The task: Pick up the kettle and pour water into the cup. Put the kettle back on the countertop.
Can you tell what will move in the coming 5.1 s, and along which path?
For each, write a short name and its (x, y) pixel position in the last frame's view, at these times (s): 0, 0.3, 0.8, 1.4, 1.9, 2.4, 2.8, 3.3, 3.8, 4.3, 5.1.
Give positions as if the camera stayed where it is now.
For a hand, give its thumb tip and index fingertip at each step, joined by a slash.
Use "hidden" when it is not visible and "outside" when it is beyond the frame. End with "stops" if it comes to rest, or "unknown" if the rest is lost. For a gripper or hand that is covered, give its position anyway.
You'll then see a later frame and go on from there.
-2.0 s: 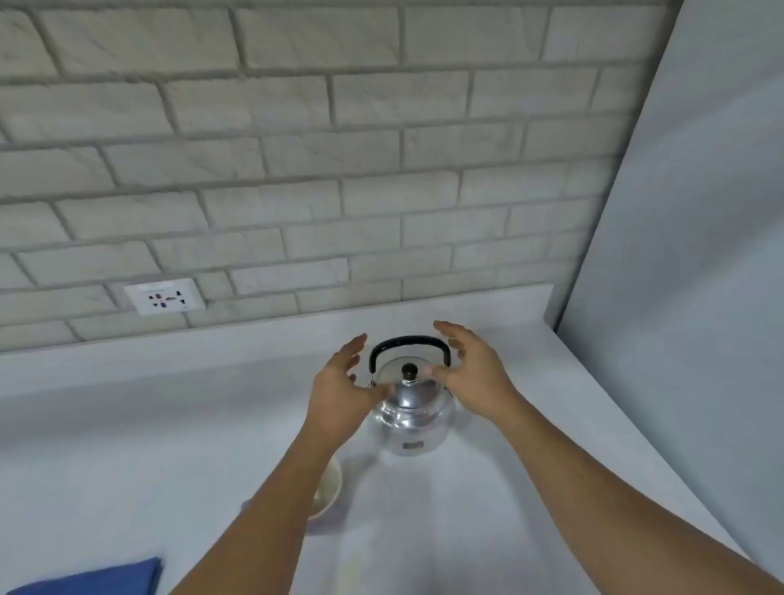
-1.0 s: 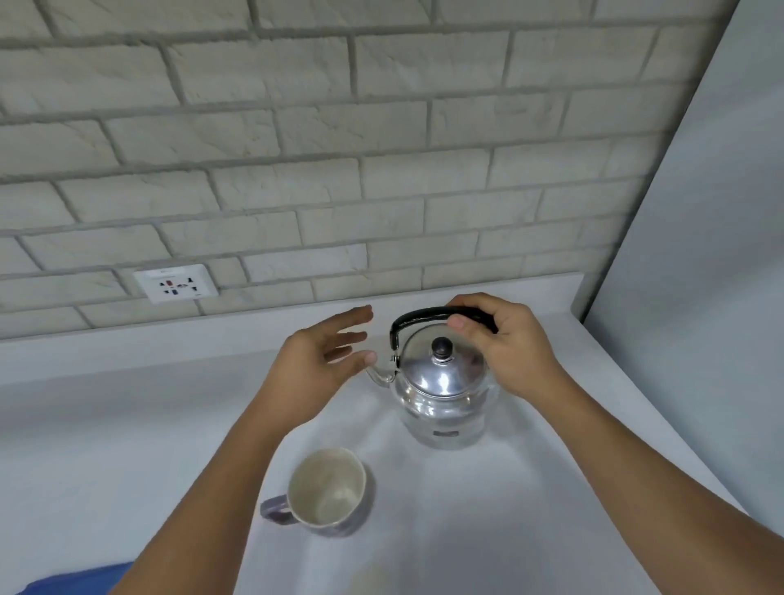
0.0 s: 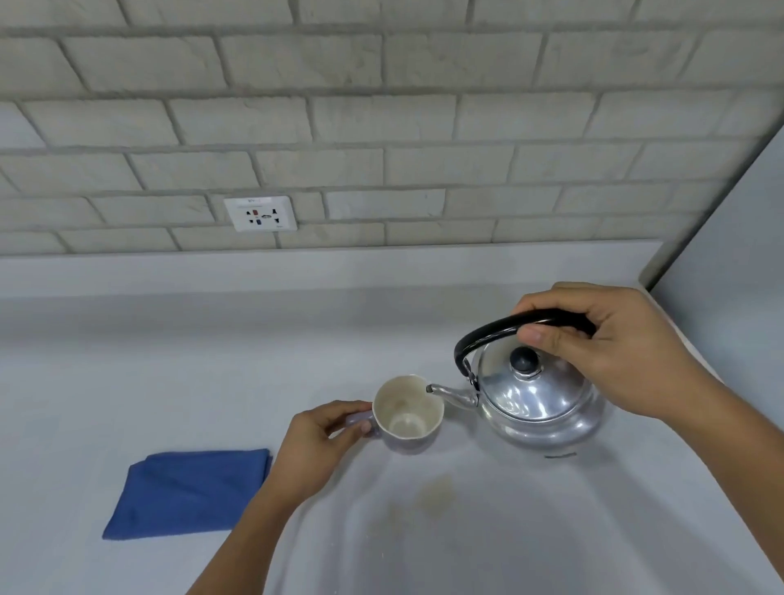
silver kettle with black handle: (537, 393) (528, 397) (541, 399) (543, 391) (540, 385) (543, 382) (539, 389) (540, 404) (533, 371) (524, 334) (505, 342)
left hand: (366, 423)/(375, 407) (364, 420)/(373, 406) (363, 420)/(373, 408) (363, 420)/(372, 406) (363, 420)/(372, 406) (363, 420)/(372, 406) (361, 420)/(373, 407) (362, 422)/(373, 408) (459, 322)/(463, 295) (491, 282)/(498, 264) (473, 302)/(482, 289)
right hand: (523, 334)/(513, 324) (497, 347)/(489, 340) (492, 351)/(487, 347) (479, 346)/(477, 346) (469, 342)/(466, 346) (459, 344)/(462, 347) (482, 340)/(478, 338) (533, 341)/(531, 331) (555, 304)/(554, 296) (554, 267)/(550, 261) (526, 288)/(524, 281)

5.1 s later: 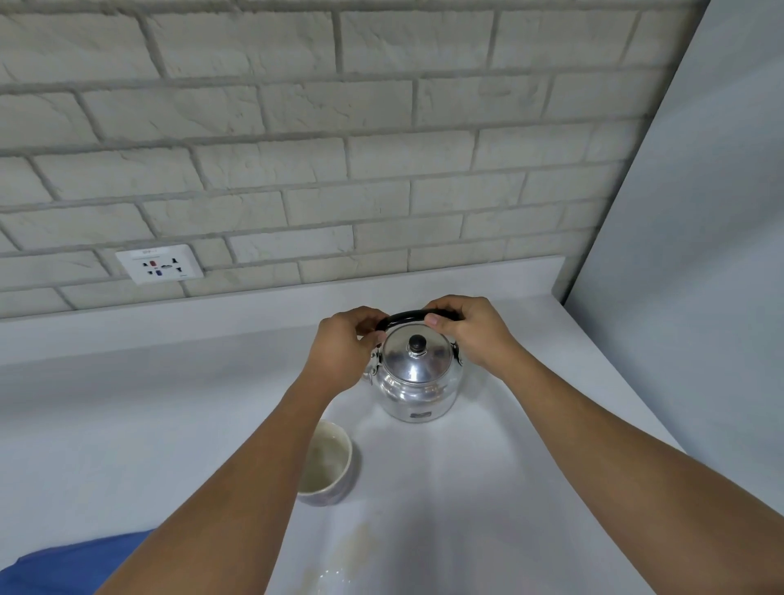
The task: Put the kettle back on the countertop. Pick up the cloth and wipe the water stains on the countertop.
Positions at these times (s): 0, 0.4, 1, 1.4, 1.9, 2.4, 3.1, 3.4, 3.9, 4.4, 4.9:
folded blue cloth: (76, 569) (76, 569) (76, 569) (76, 569) outside outside outside outside outside outside (448, 532)
left hand: (378, 337)/(385, 323) (377, 336)/(384, 323) (327, 357)/(330, 327) (161, 501)/(163, 460) outside/(72, 543) outside/(51, 574) outside outside outside outside/(239, 558) outside/(238, 554)
right hand: (427, 318)/(423, 312) (427, 318)/(422, 312) (386, 323)/(384, 305) (228, 466)/(224, 442) (145, 566)/(169, 513) (140, 569)/(155, 561) outside/(250, 589) outside outside/(441, 570) outside/(423, 590) (444, 506)/(449, 464)

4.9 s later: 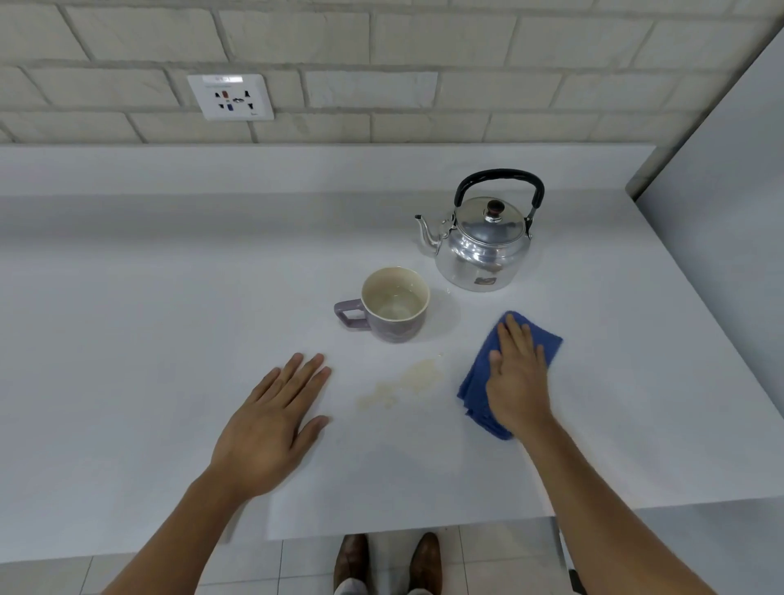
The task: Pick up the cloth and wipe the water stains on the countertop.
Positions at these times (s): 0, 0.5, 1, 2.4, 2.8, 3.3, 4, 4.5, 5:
folded blue cloth: (505, 372) (520, 401) (437, 440) (375, 467) (324, 412) (415, 425) (426, 425) (433, 415) (440, 418)
left hand: (321, 413)/(322, 365) (322, 412)/(322, 366) (320, 414)/(322, 366) (296, 434)/(293, 374) (292, 438)/(275, 366) (291, 432)/(287, 375) (290, 429)/(290, 378) (360, 392)/(363, 367) (391, 383)/(389, 365)
right hand: (500, 356)/(507, 324) (508, 386)/(521, 345) (438, 436)/(424, 392) (377, 469)/(354, 426) (318, 407)/(313, 365) (416, 421)/(406, 378) (424, 432)/(390, 400) (476, 381)/(472, 356) (484, 425)/(493, 424)

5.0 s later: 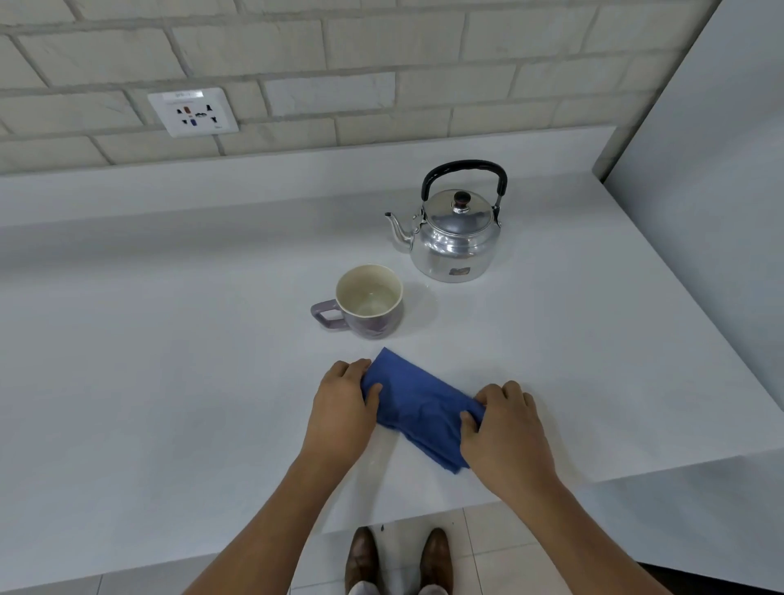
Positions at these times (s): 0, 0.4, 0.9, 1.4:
folded blue cloth: (423, 409) (411, 402) (252, 385) (198, 388)
left hand: (373, 379)/(371, 362) (356, 391)/(359, 386) (187, 383)/(191, 368) (138, 396)/(146, 392)
right hand: (467, 411)/(477, 410) (455, 389)/(462, 388) (314, 370)/(308, 351) (256, 363)/(251, 355)

